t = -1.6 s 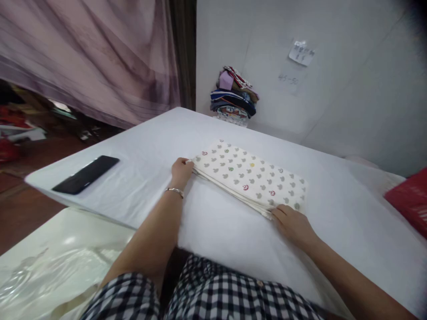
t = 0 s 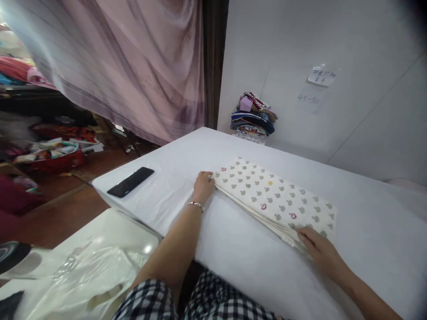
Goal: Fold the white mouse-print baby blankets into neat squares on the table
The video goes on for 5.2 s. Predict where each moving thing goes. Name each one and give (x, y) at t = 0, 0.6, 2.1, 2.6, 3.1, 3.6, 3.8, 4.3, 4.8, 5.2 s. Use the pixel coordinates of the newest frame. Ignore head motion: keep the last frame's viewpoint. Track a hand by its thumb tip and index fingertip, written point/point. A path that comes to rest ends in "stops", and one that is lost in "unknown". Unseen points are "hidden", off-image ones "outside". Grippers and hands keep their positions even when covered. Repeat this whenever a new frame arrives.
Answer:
left hand: (211, 180)/(213, 174) (255, 214)/(257, 209) (256, 210)/(256, 216) (256, 211)/(256, 216) (257, 212)/(256, 215) (257, 209)/(255, 213) (257, 209)/(256, 212) (256, 211)/(257, 215) (264, 217)/(261, 220) (270, 219)/(268, 222)
right hand: (301, 236)/(297, 238) (302, 230)/(297, 233) (274, 219)/(268, 219) (271, 219)/(268, 221) (267, 224)/(265, 218) (291, 234)/(283, 229) (294, 235)/(288, 234) (295, 233)/(290, 234) (295, 230)/(292, 234) (292, 233)/(287, 229)

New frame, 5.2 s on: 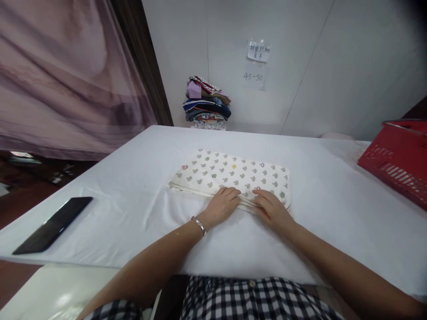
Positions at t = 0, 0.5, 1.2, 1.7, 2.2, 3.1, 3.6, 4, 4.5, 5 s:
right hand: (257, 207)/(253, 204) (254, 204)/(249, 205) (254, 208)/(251, 209) (256, 209)/(250, 210) (255, 209)/(250, 210) (290, 214)/(281, 209) (291, 198)/(293, 202) (288, 197)/(292, 193) (290, 213)/(292, 205) (300, 200)/(297, 196)

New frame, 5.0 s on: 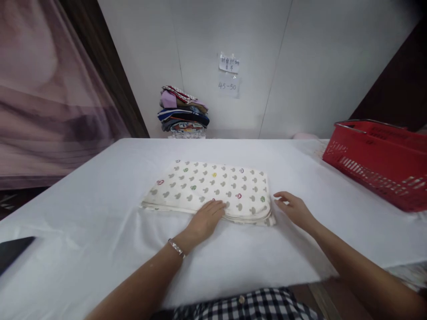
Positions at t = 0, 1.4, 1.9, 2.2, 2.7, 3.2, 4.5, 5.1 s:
white mouse-print baby blanket: (211, 188) (249, 189) (243, 188) (239, 185) (234, 184) (234, 183) (238, 182) (238, 182)
left hand: (218, 215)/(225, 214) (252, 210)/(254, 210) (193, 199)/(197, 196) (186, 202)/(182, 199) (184, 201)/(184, 203) (185, 205)/(184, 206) (182, 206)/(183, 206) (182, 206)/(184, 205)
right hand: (277, 201)/(275, 198) (268, 173)/(266, 170) (204, 182)/(199, 180) (196, 186)/(189, 182) (191, 195)/(191, 196) (192, 200)/(189, 202) (202, 178)/(204, 170) (199, 173)/(203, 165)

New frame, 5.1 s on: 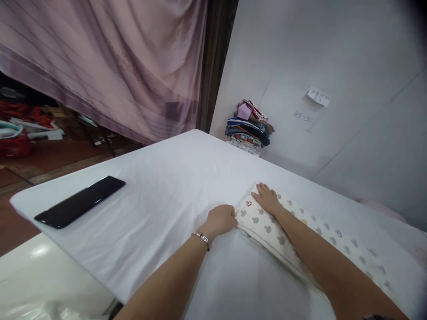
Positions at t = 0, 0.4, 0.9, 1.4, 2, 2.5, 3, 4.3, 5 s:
white mouse-print baby blanket: (305, 234) (304, 233) (296, 233) (303, 240) (295, 237) (282, 226) (283, 228) (284, 226) (288, 231)
left hand: (233, 223)/(234, 222) (233, 223)/(234, 222) (233, 224)/(233, 223) (232, 223)/(233, 221) (229, 216)/(231, 217) (217, 211)/(218, 212) (218, 208)/(218, 208) (219, 209)/(219, 206) (256, 241)/(260, 236)
right hand: (253, 193)/(256, 185) (256, 188)/(258, 182) (260, 185)/(261, 184) (275, 184)/(275, 180) (260, 175)/(260, 173) (259, 185)/(260, 176) (279, 205)/(279, 194) (343, 250)/(342, 241) (301, 276)/(292, 261)

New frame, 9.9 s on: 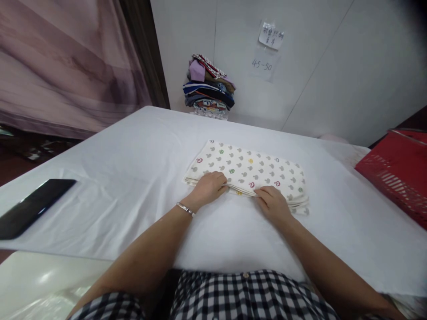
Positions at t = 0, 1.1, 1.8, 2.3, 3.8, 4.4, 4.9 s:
left hand: (225, 186)/(224, 186) (216, 184)/(225, 179) (195, 181)/(206, 173) (192, 183)/(205, 175) (199, 184)/(201, 187) (198, 186)/(201, 184) (196, 182)/(197, 184)
right hand: (259, 196)/(254, 192) (259, 198)/(252, 194) (271, 204)/(259, 194) (275, 203)/(259, 196) (241, 196)/(238, 201) (239, 197)/(232, 194) (241, 193)/(232, 191)

